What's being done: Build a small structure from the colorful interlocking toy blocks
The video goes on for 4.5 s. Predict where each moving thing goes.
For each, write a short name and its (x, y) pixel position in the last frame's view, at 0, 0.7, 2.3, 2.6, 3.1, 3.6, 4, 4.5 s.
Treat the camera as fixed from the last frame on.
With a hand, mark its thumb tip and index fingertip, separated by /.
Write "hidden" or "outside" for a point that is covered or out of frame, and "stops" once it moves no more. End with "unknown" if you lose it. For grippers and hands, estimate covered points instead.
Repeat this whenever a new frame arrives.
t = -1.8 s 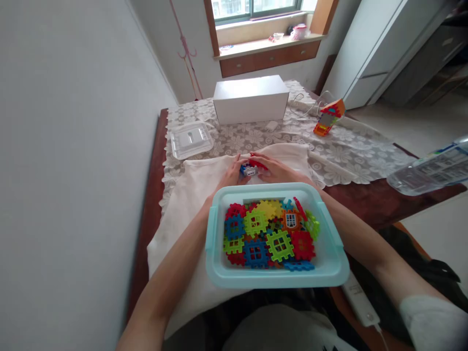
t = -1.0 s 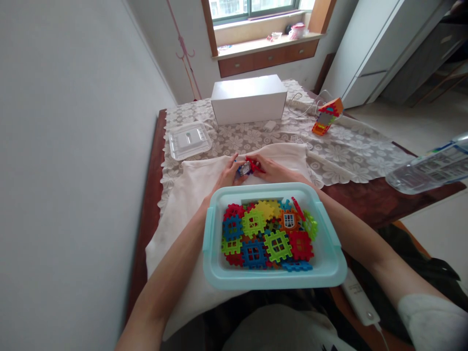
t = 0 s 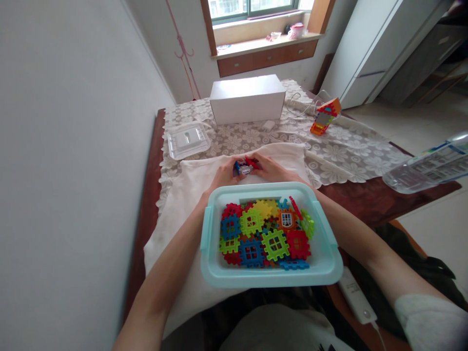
red interlocking tile: (252, 163) (252, 162) (262, 161) (259, 163) (257, 162) stops
right hand: (249, 173)/(246, 164) (249, 169)/(247, 164) (256, 160)/(259, 158) (251, 160)/(257, 158) (248, 161)/(255, 161) (249, 162)/(255, 164) stops

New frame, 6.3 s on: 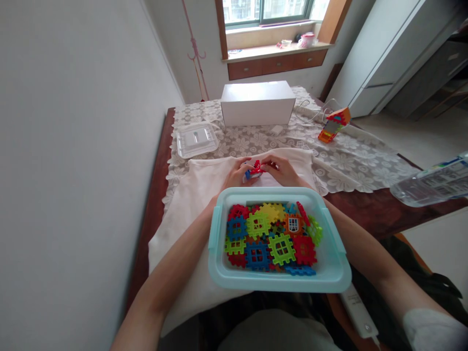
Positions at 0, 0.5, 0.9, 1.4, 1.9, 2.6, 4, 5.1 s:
red interlocking tile: (258, 168) (266, 165) (269, 163) (265, 159) (258, 168) (255, 166) (255, 169) hidden
red interlocking tile: (303, 214) (303, 214) (303, 214) (303, 214) (303, 214) (303, 214) (303, 214) (277, 159)
left hand: (256, 179)/(254, 173) (253, 176)/(253, 169) (252, 175)/(253, 173) (253, 173)/(251, 167) (253, 172)/(250, 170) (253, 172)/(249, 169) (251, 171)/(250, 170) (252, 178)/(249, 163)
right hand: (257, 165)/(260, 168) (264, 157)/(266, 160) (268, 154)/(266, 158) (261, 162)/(263, 163) (255, 171)/(251, 168) (254, 169)/(255, 170) (254, 171)/(259, 175) (275, 156)/(276, 152)

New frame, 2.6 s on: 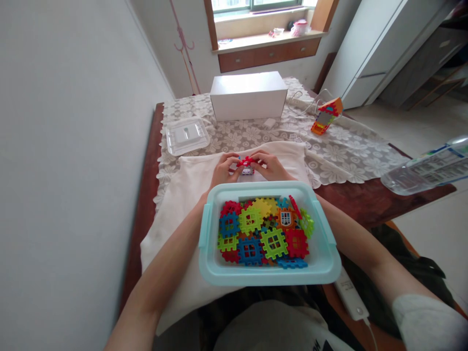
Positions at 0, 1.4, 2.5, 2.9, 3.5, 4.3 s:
red interlocking tile: (295, 207) (295, 207) (270, 153) (255, 162) (251, 167) (252, 169)
left hand: (245, 167)/(242, 165) (243, 166)/(243, 166) (244, 174)/(241, 159) (252, 175)/(240, 157) stops
right hand: (246, 164)/(247, 165) (247, 167)/(252, 170) (266, 150)/(268, 147) (254, 160)/(256, 156) (251, 159)/(255, 158) (249, 155)/(259, 159)

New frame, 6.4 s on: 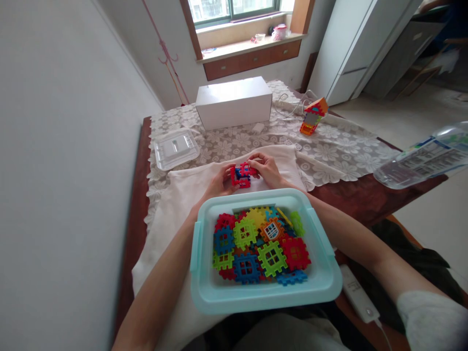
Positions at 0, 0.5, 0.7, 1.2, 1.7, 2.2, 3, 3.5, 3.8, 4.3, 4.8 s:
red, blue and white block structure: (241, 175) (241, 177) (242, 177) (242, 178) (242, 178) (243, 178) (238, 180) (235, 178) (223, 173) (218, 170) (233, 175)
left hand: (241, 187)/(237, 166) (242, 188)/(238, 167) (243, 189)/(238, 168) (244, 189)/(240, 167) (244, 189)/(240, 167) (245, 189)/(239, 166) (247, 187)/(239, 174) (244, 185)/(236, 172) (229, 171)/(221, 165) (221, 166)/(217, 162) (241, 184)/(226, 167)
right hand: (245, 162)/(250, 163) (241, 167)/(247, 167) (240, 168)/(247, 167) (239, 170)/(246, 169) (239, 170)/(246, 169) (240, 170)/(246, 169) (237, 174)/(241, 173) (242, 172)/(240, 171) (245, 171)/(243, 170) (258, 155)/(258, 158) (257, 251)/(238, 245)

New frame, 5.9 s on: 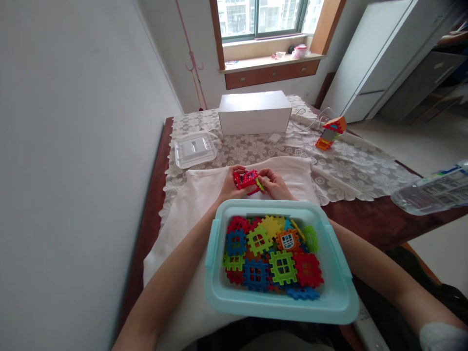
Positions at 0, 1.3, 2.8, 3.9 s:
left hand: (258, 188)/(242, 170) (257, 185)/(239, 169) (251, 179)/(238, 168) (260, 188)/(247, 169)
right hand: (255, 177)/(259, 178) (253, 182)/(252, 172) (255, 184)/(254, 172) (258, 179)/(255, 180)

